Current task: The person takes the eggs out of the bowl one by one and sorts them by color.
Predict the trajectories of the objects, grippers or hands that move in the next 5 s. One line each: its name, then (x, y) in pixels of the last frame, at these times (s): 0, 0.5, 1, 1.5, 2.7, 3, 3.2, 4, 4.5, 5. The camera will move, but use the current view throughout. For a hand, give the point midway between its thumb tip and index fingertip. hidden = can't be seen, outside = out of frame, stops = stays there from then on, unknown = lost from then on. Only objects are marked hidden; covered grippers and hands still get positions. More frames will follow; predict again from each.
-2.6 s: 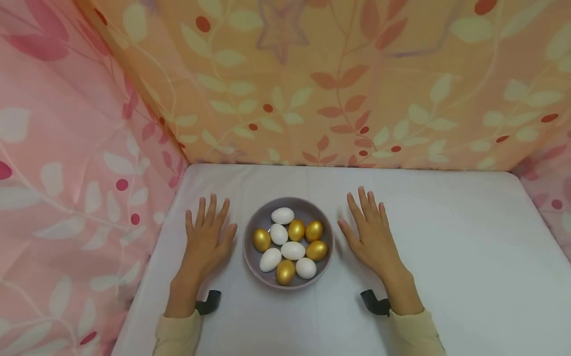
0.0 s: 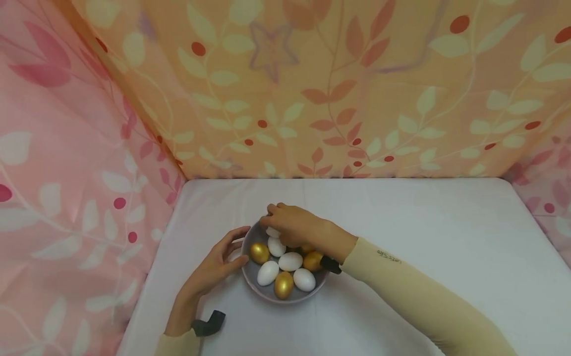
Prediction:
white egg: (273, 231) (292, 231) (314, 220) (337, 221) (346, 231) (345, 230) (343, 229) (338, 230) stops
right hand: (271, 235) (289, 234) (311, 224) (334, 221) (345, 230) (343, 229) (343, 227) (337, 219) (324, 213) (297, 218)

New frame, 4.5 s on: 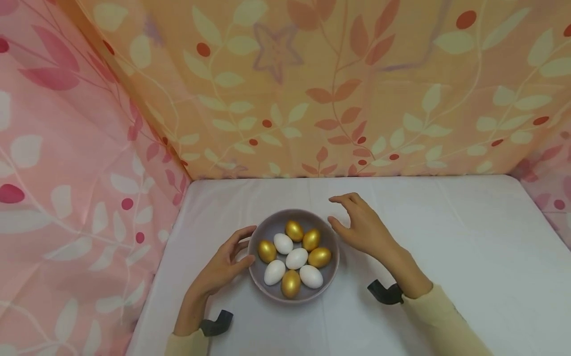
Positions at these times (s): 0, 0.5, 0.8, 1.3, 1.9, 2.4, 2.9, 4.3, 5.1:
white egg: (283, 243) (283, 243) (283, 243) (283, 243) (276, 245) (276, 245) (285, 236) (340, 217) (362, 218)
right hand: (330, 212) (302, 217) (286, 228) (272, 238) (271, 246) (273, 248) (280, 239) (339, 216) (361, 216)

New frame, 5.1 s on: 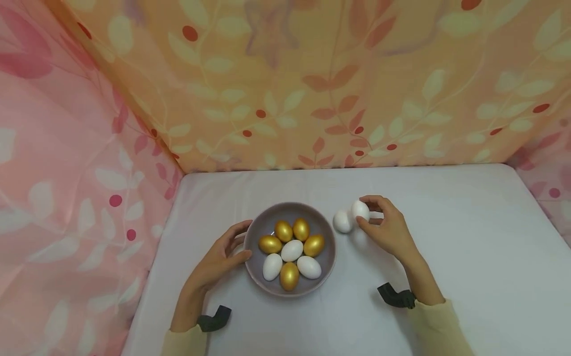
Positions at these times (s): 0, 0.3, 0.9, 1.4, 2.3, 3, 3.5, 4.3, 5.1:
white egg: (292, 250) (292, 250) (292, 250) (292, 250) (292, 250) (292, 250) (287, 254) (284, 253) (294, 233)
right hand: (359, 210) (360, 213) (360, 218) (359, 215) (317, 216) (287, 250) (287, 259) (282, 258) (290, 237)

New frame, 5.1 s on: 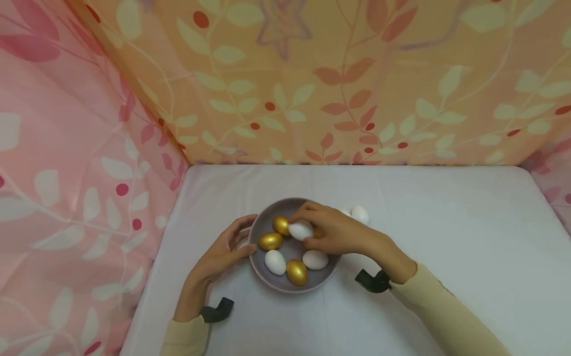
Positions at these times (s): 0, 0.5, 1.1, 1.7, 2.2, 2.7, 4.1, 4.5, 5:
white egg: (301, 230) (331, 213) (368, 205) (383, 207) (380, 212) (377, 216) stops
right hand: (296, 234) (329, 217) (367, 207) (381, 207) (379, 211) (377, 214) (377, 206) (357, 206) (316, 224)

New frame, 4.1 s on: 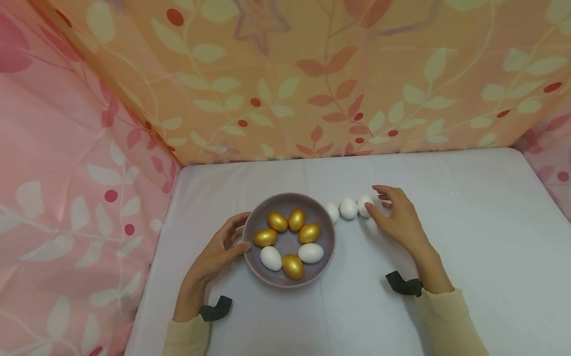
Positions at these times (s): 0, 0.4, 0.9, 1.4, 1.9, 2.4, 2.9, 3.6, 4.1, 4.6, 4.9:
white egg: (310, 253) (310, 253) (310, 253) (310, 253) (306, 257) (304, 255) (301, 252) (307, 233) (327, 218) (348, 213) (357, 206)
right hand: (369, 198) (349, 199) (307, 219) (299, 253) (306, 263) (302, 262) (296, 258) (303, 238) (325, 221) (346, 213) (356, 208)

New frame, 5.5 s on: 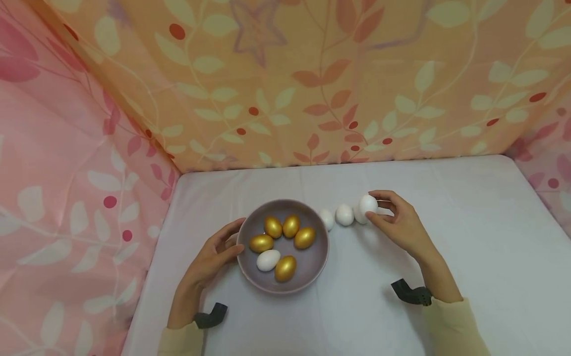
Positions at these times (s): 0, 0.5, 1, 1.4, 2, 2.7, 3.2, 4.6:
white egg: (368, 206) (374, 206) stops
right hand: (367, 205) (374, 205) (379, 206) (379, 208) (377, 209) (366, 201) (331, 204) (259, 251)

